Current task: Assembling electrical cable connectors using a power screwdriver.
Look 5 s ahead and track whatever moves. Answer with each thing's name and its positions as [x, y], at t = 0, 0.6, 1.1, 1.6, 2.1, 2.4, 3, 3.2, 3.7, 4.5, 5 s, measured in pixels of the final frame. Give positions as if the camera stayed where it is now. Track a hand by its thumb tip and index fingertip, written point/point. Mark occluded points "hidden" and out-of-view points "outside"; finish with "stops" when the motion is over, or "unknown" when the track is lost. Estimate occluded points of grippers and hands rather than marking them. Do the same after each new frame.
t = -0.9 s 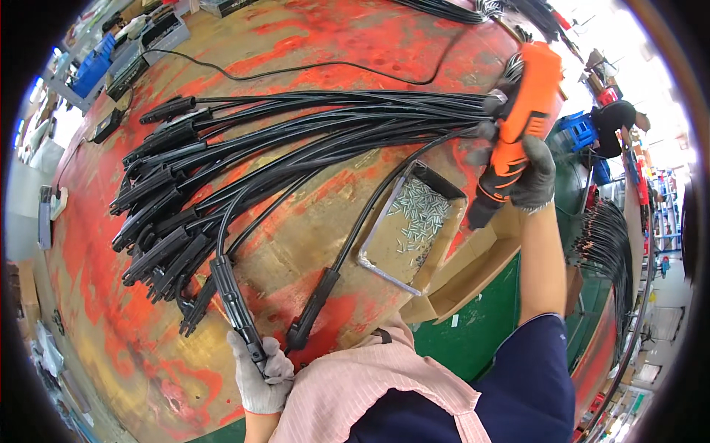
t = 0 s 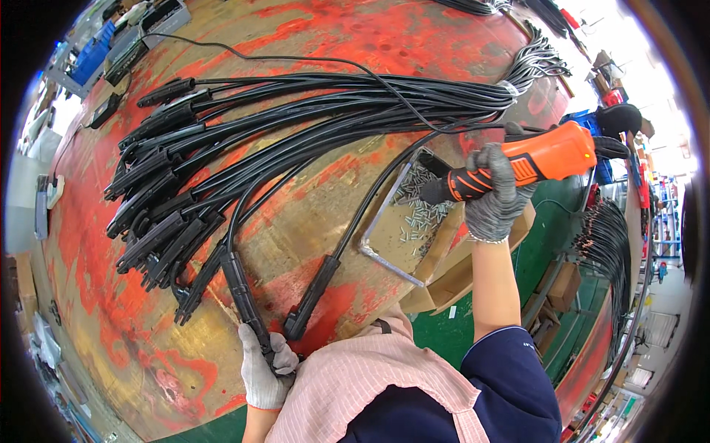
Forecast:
orange power screwdriver: [519, 163] [356, 294] [327, 333] [340, 339] [321, 363] [323, 364] [442, 144] [406, 175] [416, 175] stops
black clamp connector with cable: [246, 305] [252, 301] [253, 300] [252, 301] [257, 300] [256, 297] [188, 291] [177, 272] stops
black clamp connector with cable: [311, 298] [311, 298] [311, 298] [311, 298] [311, 298] [311, 298] [311, 298] [311, 298] [292, 323] [232, 342] [223, 375]
left hand: [237, 326]/[271, 347] [243, 318]/[281, 336] [242, 316]/[283, 332] [243, 317]/[284, 332] [248, 315]/[285, 328] [249, 314]/[285, 326] [189, 322]/[168, 294] [179, 291]/[158, 268] [291, 362]/[272, 348] [224, 388]/[203, 360] [235, 401]/[191, 357]
right hand: [492, 154]/[509, 127] [351, 306]/[361, 193] [313, 344]/[327, 260] [320, 356]/[350, 283] [302, 382]/[310, 332] [299, 368]/[305, 322] [420, 188]/[431, 118] [410, 200]/[399, 156] [305, 323]/[296, 314] [276, 313]/[243, 293] [229, 350]/[203, 371]

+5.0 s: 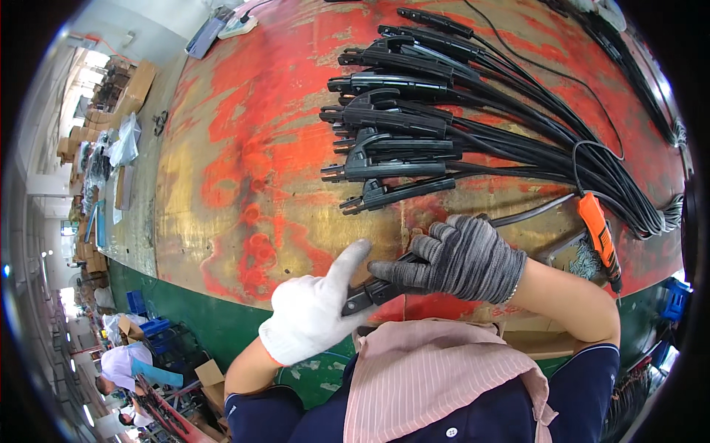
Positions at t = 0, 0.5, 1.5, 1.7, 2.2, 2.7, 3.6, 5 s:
orange power screwdriver: [599, 238] [599, 238] [657, 279] [652, 271] [655, 282] [615, 261] [614, 287] hidden
black clamp connector with cable: [388, 285] [455, 242] [461, 237] [463, 237] [468, 238] [474, 243] [475, 242] [412, 210]
left hand: [371, 315]/[364, 248] [430, 257]/[431, 232] [436, 242]/[443, 272] [439, 241]/[449, 265] [445, 242]/[447, 281] [455, 242]/[462, 280] [460, 247]/[464, 266] [385, 230]/[383, 196]
right hand: [420, 266]/[374, 269] [467, 250]/[457, 233] [652, 270]/[660, 252] [642, 255]/[653, 243] [653, 271]/[661, 262] [622, 251]/[629, 215] [601, 296]/[623, 248] unknown

